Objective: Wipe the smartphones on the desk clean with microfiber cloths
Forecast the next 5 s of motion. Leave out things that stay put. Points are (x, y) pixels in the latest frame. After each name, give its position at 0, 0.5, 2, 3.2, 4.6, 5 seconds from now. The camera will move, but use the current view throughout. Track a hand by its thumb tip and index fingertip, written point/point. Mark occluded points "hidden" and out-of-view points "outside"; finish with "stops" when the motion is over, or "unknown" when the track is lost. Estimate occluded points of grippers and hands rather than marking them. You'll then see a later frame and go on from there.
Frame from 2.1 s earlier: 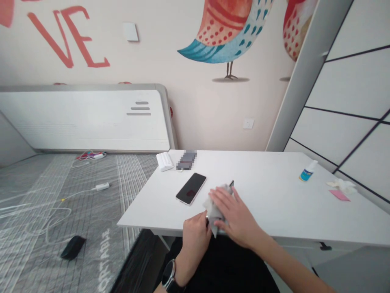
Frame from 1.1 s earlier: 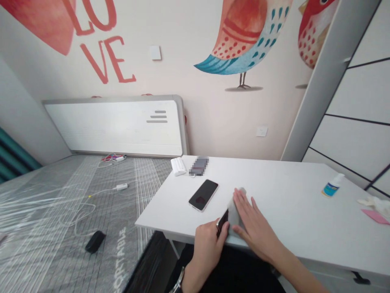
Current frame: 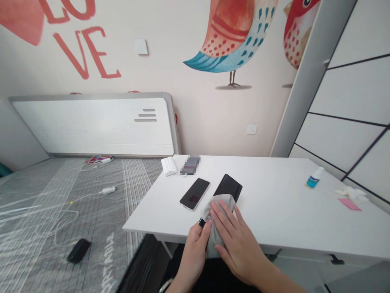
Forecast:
large black smartphone: (224, 198) (222, 217) (229, 206) (213, 209) (249, 193) (259, 196)
grey microfiber cloth: (218, 218) (229, 210) (237, 207) (216, 229) (270, 194) (261, 205)
left hand: (211, 221)/(211, 235) (222, 228)/(226, 220) (221, 222)/(217, 233) unknown
right hand: (219, 230)/(218, 201) (229, 215)/(223, 192) (236, 201)/(230, 200) (214, 230)/(218, 195) (268, 194)/(268, 189) (271, 206)/(262, 197)

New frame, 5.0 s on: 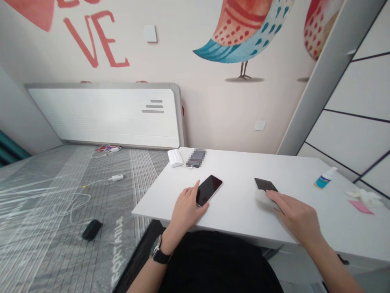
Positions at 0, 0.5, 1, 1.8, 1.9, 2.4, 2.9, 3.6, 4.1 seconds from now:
smartphone with lilac back: (207, 190) (217, 199) (225, 205) (225, 217) (225, 217) (223, 205) (223, 204) (226, 205) (227, 208)
grey microfiber cloth: (268, 201) (269, 211) (279, 193) stops
clear phone case: hidden hidden hidden (226, 219) (226, 219) (224, 206) (225, 205) (228, 205) (233, 205)
left hand: (205, 202)/(200, 181) (212, 212)/(210, 186) (211, 220)/(219, 188) (224, 231)/(224, 198) (224, 230)/(224, 198) (221, 218)/(218, 186) (222, 215)/(217, 184) (223, 215)/(220, 184) (232, 232)/(222, 187)
right hand: (277, 203)/(268, 194) (279, 212)/(269, 205) (251, 194)/(246, 186) (244, 213)/(235, 214) (245, 213)/(235, 214) (243, 212)/(230, 198) (241, 215)/(228, 201) (246, 219)/(234, 206) (245, 219)/(235, 207)

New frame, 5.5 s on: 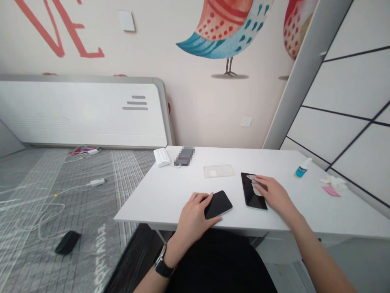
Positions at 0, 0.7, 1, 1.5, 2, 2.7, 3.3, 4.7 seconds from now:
grey microfiber cloth: (257, 185) (206, 212) (208, 211) (214, 202) (227, 194) (211, 205) (210, 207) (226, 194)
left hand: (219, 218)/(214, 193) (204, 223)/(199, 190) (206, 223)/(199, 191) (210, 222)/(201, 191) (214, 222)/(202, 192) (213, 221)/(202, 192) (214, 221)/(202, 192) (217, 222)/(204, 193)
right hand: (257, 183)/(254, 178) (209, 232)/(204, 209) (209, 233)/(206, 204) (208, 231)/(210, 199) (213, 228)/(214, 200) (210, 233)/(210, 200) (210, 235)/(210, 200) (216, 224)/(215, 199)

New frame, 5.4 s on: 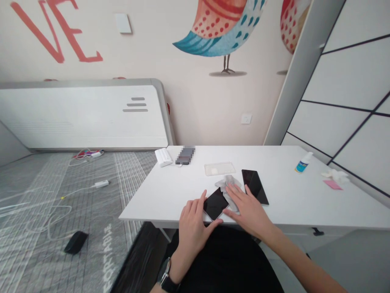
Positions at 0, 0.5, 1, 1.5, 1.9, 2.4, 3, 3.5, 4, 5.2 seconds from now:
grey microfiber cloth: (230, 190) (210, 205) (217, 195) (219, 198) (229, 188) (212, 204) (211, 207) (222, 194) (220, 200) (215, 204)
right hand: (218, 221)/(219, 194) (209, 231)/(207, 201) (208, 219)/(210, 194) (214, 224)/(213, 198) (215, 221)/(217, 194) (211, 232)/(211, 198) (211, 234)/(208, 201) (216, 223)/(216, 195) (218, 230)/(215, 199) (217, 238)/(215, 200)

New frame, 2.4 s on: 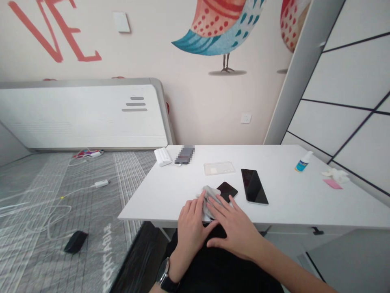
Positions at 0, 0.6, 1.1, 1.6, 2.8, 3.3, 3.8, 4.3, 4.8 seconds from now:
smartphone with lilac back: (220, 197) (220, 198) (217, 204) (219, 200) (221, 198) (218, 203) (219, 200) (221, 199) (218, 201)
grey microfiber cloth: (211, 203) (210, 206) (221, 192) (218, 199) (213, 203) (226, 192) (217, 198) (213, 201) (230, 190)
right hand: (210, 231)/(210, 197) (209, 232)/(207, 200) (215, 221)/(215, 193) (216, 228)/(214, 198) (216, 237)/(214, 199) (216, 227)/(218, 195) (211, 228)/(211, 199) (210, 228)/(211, 197) (218, 228)/(217, 198)

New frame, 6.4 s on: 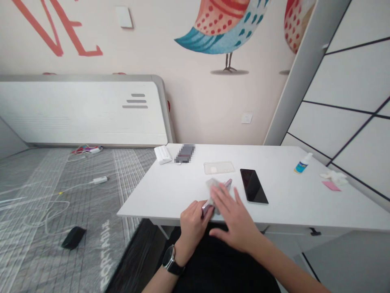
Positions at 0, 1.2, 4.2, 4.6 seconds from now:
smartphone with lilac back: (217, 197) (215, 197) (207, 205) (216, 197)
grey microfiber cloth: (216, 191) (221, 182) (217, 199) (213, 200)
left hand: (211, 206)/(210, 206) (210, 205)/(208, 204) (211, 204)/(199, 193) (209, 207)/(202, 201)
right hand: (211, 226)/(213, 189) (213, 215)/(215, 183) (221, 201)/(206, 186) (205, 213)/(207, 190)

